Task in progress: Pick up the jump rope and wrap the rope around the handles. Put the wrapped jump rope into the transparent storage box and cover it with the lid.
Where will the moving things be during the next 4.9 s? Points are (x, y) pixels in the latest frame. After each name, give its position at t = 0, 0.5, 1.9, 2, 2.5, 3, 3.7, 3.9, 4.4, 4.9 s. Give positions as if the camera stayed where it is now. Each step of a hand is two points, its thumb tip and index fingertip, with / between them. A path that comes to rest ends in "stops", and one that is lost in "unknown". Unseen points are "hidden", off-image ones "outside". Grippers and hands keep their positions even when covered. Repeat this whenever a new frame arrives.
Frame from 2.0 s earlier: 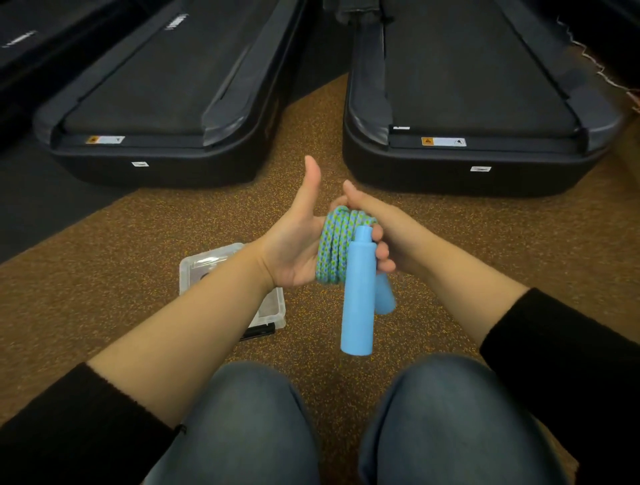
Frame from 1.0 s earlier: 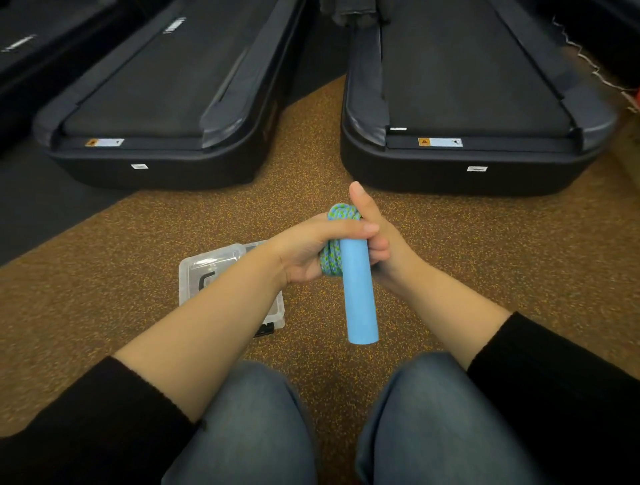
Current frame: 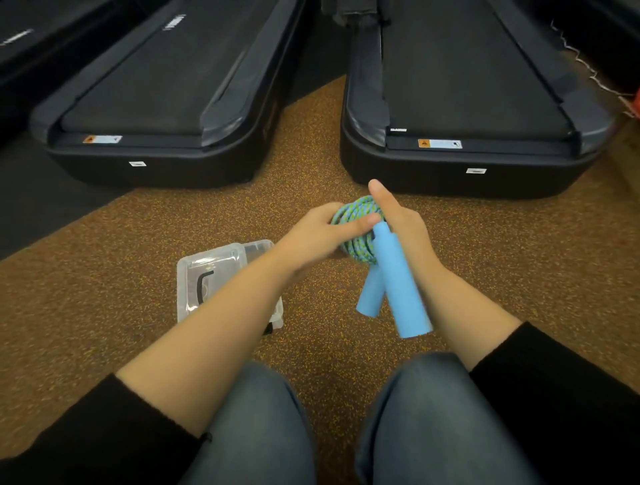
jump rope with blue handles: (378, 255) (358, 261) (341, 273) (339, 271) (332, 263) (339, 266) (329, 249) (334, 257) (332, 263) (324, 264)
left hand: (382, 217)/(367, 224) (366, 245)/(361, 238) (367, 267)/(365, 252) (362, 263)/(359, 250) (345, 250)/(343, 241) (344, 258)/(347, 251) (343, 230)/(346, 231) (350, 242)/(349, 239) (346, 253)/(352, 254) (290, 297)/(278, 286)
right hand: (368, 187)/(366, 217) (356, 192)/(354, 235) (338, 219)/(321, 243) (338, 218)/(317, 240) (339, 245)/(321, 233) (346, 236)/(339, 212) (317, 231)/(306, 241) (314, 278)/(307, 254) (311, 282)/(306, 265) (306, 281)/(311, 268)

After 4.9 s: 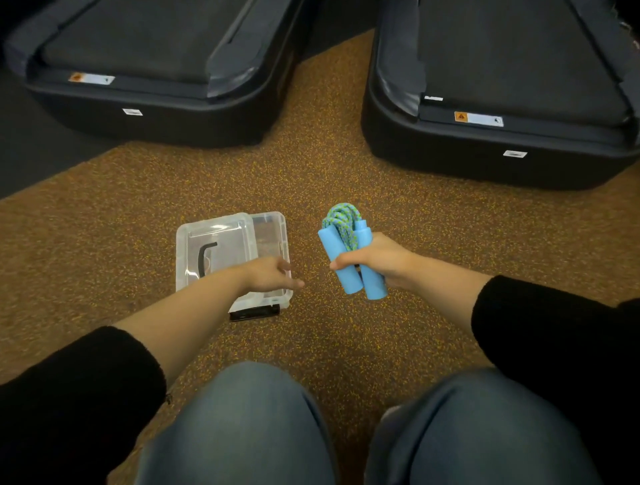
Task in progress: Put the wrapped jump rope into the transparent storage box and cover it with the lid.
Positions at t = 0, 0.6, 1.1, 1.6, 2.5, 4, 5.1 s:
jump rope with blue handles: (352, 249) (312, 254) (292, 259) (305, 257) (372, 285) (309, 297) (312, 286)
transparent storage box: (254, 262) (254, 262) (254, 262) (261, 261) (318, 299) stops
transparent lid with black handle: (215, 260) (219, 263) (220, 264) (243, 266) (307, 302) (252, 281) (263, 285)
left hand: (307, 283)/(291, 267) (206, 263)/(184, 255) (190, 258)/(186, 273) (214, 264)/(219, 273) (280, 295)/(283, 300) (221, 278)/(229, 284) (232, 281)/(243, 284)
right hand: (330, 268)/(336, 253) (296, 265)/(304, 257) (278, 266)/(286, 261) (292, 264)/(300, 259) (359, 298)/(364, 294) (295, 297)/(310, 301) (293, 299)/(329, 281)

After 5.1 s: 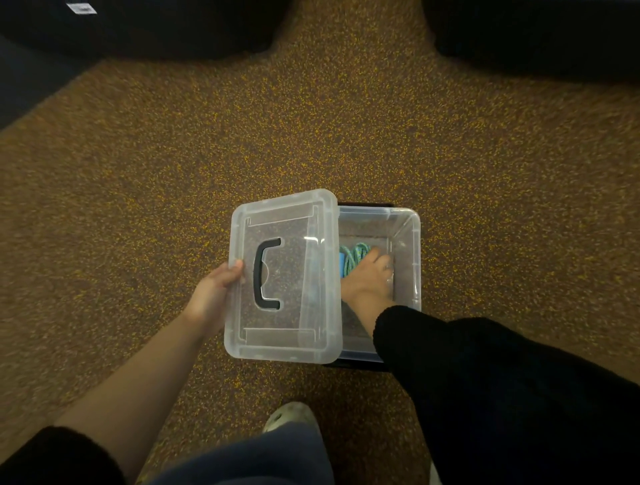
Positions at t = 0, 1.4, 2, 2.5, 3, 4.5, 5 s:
jump rope with blue handles: (353, 264) (358, 264) (347, 278) (355, 281) (355, 281) (355, 281) (376, 267)
transparent storage box: (362, 283) (362, 283) (362, 283) (362, 283) (362, 283) (360, 286) (373, 269)
transparent lid with black handle: (285, 277) (292, 279) (297, 277) (341, 270) (360, 287) (361, 282) (375, 265)
left hand: (243, 263)/(260, 265) (248, 262)/(261, 271) (252, 263)/(263, 271) (293, 249)/(303, 254) (317, 258)/(305, 245) (320, 289)/(313, 295) (313, 265)/(311, 273)
right hand: (328, 278)/(374, 251) (340, 274)/(365, 237) (331, 283)/(347, 250) (387, 242)/(377, 217) (406, 263)/(429, 239) (381, 214)/(385, 206) (436, 219)/(439, 221)

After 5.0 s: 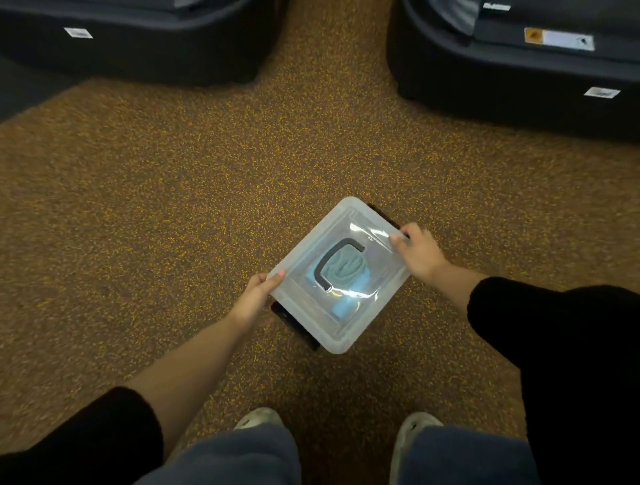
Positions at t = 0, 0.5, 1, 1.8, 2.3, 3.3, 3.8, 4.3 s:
jump rope with blue handles: (342, 275) (346, 293) (344, 292) (344, 292) (344, 292) (343, 199) (343, 176) (343, 177)
transparent storage box: (340, 278) (345, 288) (344, 288) (342, 288) (340, 289) (340, 194) (338, 170) (340, 172)
transparent lid with black handle: (341, 273) (344, 286) (345, 286) (342, 285) (340, 286) (341, 189) (337, 157) (340, 157)
left hand: (285, 271)/(283, 280) (294, 266)/(286, 244) (296, 279)/(296, 277) (284, 266)/(263, 270) (283, 267)/(255, 265) (283, 163)/(268, 173) (285, 134)/(269, 143) (292, 139)/(274, 148)
right hand: (394, 234)/(397, 236) (403, 282)/(420, 282) (388, 274)/(396, 272) (395, 252)/(410, 242) (397, 255)/(407, 251) (398, 164)/(400, 169) (389, 134)/(391, 139) (389, 136)/(401, 143)

